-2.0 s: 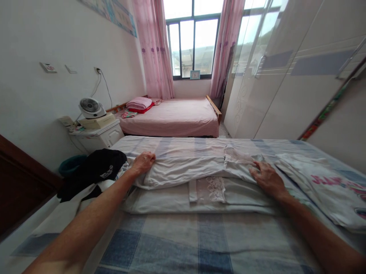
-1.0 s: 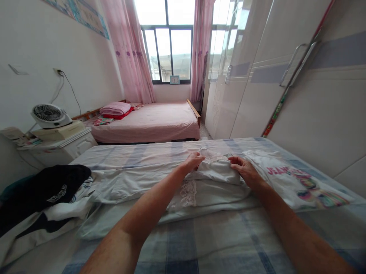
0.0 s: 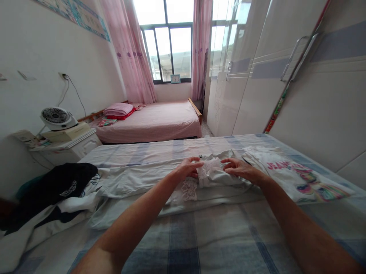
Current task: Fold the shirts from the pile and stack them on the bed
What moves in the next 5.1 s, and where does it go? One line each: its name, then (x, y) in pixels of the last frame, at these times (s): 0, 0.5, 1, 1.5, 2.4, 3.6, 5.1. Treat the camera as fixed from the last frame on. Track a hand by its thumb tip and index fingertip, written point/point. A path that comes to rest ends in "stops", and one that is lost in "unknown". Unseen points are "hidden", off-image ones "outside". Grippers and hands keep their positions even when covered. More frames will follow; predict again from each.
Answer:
left hand: (204, 161)/(202, 159) (184, 183)/(182, 167) (187, 187)/(189, 185) (202, 184)/(200, 186) (182, 169)/(180, 162) (170, 170)/(176, 166) (187, 160)/(185, 161)
right hand: (225, 169)/(220, 163) (224, 167)/(220, 162) (224, 165)/(223, 166) (227, 159)/(226, 160) (229, 152)/(228, 153) (231, 165)/(231, 166) (224, 174)/(220, 175)

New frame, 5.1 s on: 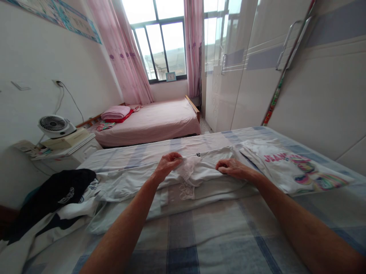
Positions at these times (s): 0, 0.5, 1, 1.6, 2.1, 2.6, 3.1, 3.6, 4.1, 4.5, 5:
left hand: (182, 159)/(181, 160) (189, 165)/(190, 158) (180, 162)/(180, 156) (193, 173)/(194, 163) (193, 176)/(192, 164) (192, 175)/(192, 164) (156, 180)/(156, 170) (104, 206)/(113, 189) (95, 203)/(95, 205) (102, 215)/(93, 220) (106, 202)/(97, 193)
right hand: (221, 170)/(217, 171) (221, 169)/(217, 171) (221, 169)/(217, 171) (207, 168)/(204, 160) (222, 155)/(222, 148) (239, 170)/(238, 161) (219, 169)/(216, 157) (193, 174)/(192, 165) stops

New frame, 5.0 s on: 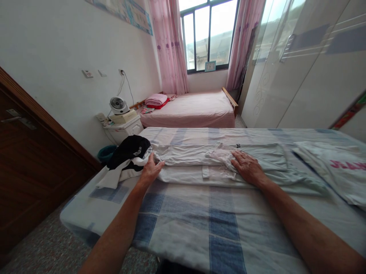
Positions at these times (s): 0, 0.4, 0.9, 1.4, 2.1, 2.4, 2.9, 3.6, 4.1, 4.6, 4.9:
pale gray shirt with black script and lace sleeves: (217, 163) (218, 164) (217, 164) (217, 164) (245, 161) (259, 168) (259, 162) (255, 168) (255, 167) (256, 168) (259, 168)
left hand: (162, 162)/(155, 155) (167, 162)/(165, 161) (169, 158)/(164, 156) (169, 157)/(165, 150) (242, 128)/(246, 114) (292, 171)/(296, 155) (244, 166)/(243, 155) (231, 152)/(230, 149) (246, 163)/(243, 154) (247, 164)/(243, 155) (238, 152)/(236, 148)
right hand: (233, 161)/(232, 153) (232, 161)/(232, 153) (233, 161)/(231, 153) (225, 162)/(222, 150) (278, 150)/(262, 149) (303, 153)/(281, 155) (290, 151)/(285, 142) (289, 170)/(291, 173) (292, 168)/(290, 170) (301, 180)/(289, 173) (296, 157)/(292, 153)

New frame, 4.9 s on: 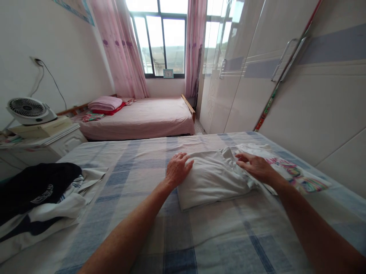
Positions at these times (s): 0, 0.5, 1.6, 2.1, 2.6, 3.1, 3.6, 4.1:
pale gray shirt with black script and lace sleeves: (213, 177) (212, 176) (207, 177) (209, 175) (209, 176) (219, 179) (199, 112) (183, 180)
left hand: (193, 164)/(192, 159) (194, 169)/(190, 160) (194, 169)/(187, 159) (191, 167)/(185, 158) (190, 180)/(187, 174) (205, 194)/(203, 168) (170, 128)/(178, 122) (157, 200)/(162, 195)
right hand: (237, 162)/(235, 157) (229, 150)/(231, 145) (202, 156)/(204, 151) (225, 172)/(224, 164) (225, 167)/(226, 158) (203, 156)/(205, 152) (215, 107)/(219, 102) (221, 168)/(222, 163)

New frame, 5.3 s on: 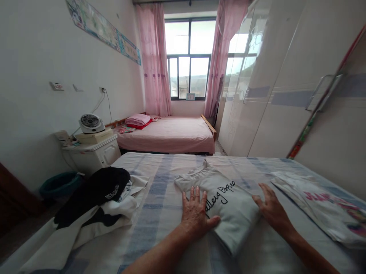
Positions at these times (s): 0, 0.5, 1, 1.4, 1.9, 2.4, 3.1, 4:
pale gray shirt with black script and lace sleeves: (220, 202) (220, 200) (236, 168) (249, 143) (274, 168) (313, 206) stops
black and white shirt: (94, 199) (94, 199) (94, 199) (94, 199) (94, 199) (94, 199) (94, 199) (87, 200)
left hand: (221, 219)/(206, 193) (219, 218)/(206, 193) (211, 205)/(204, 186) (209, 208)/(204, 194) (209, 208)/(204, 195) (211, 209)/(204, 194) (212, 209)/(204, 195) (123, 177)/(118, 175)
right hand: (252, 194)/(255, 185) (256, 219)/(257, 214) unknown

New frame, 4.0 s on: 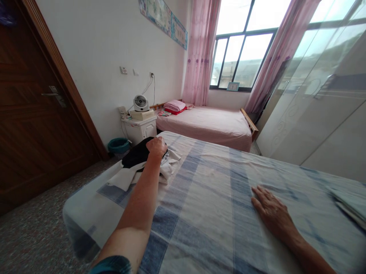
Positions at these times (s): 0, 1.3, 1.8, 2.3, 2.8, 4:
black and white shirt: (140, 156) (234, 185) (231, 185) (233, 184) (243, 162) (246, 182)
left hand: (165, 147)/(161, 144) (222, 168)/(217, 159) (214, 179)/(209, 168) (215, 169)/(214, 167) (216, 134)/(217, 135) (232, 161)/(234, 162)
right hand: (254, 199)/(252, 189) (260, 202)/(253, 192) (258, 202)/(251, 190) (260, 197)/(258, 182) (287, 187)/(277, 188) (298, 193)/(295, 193)

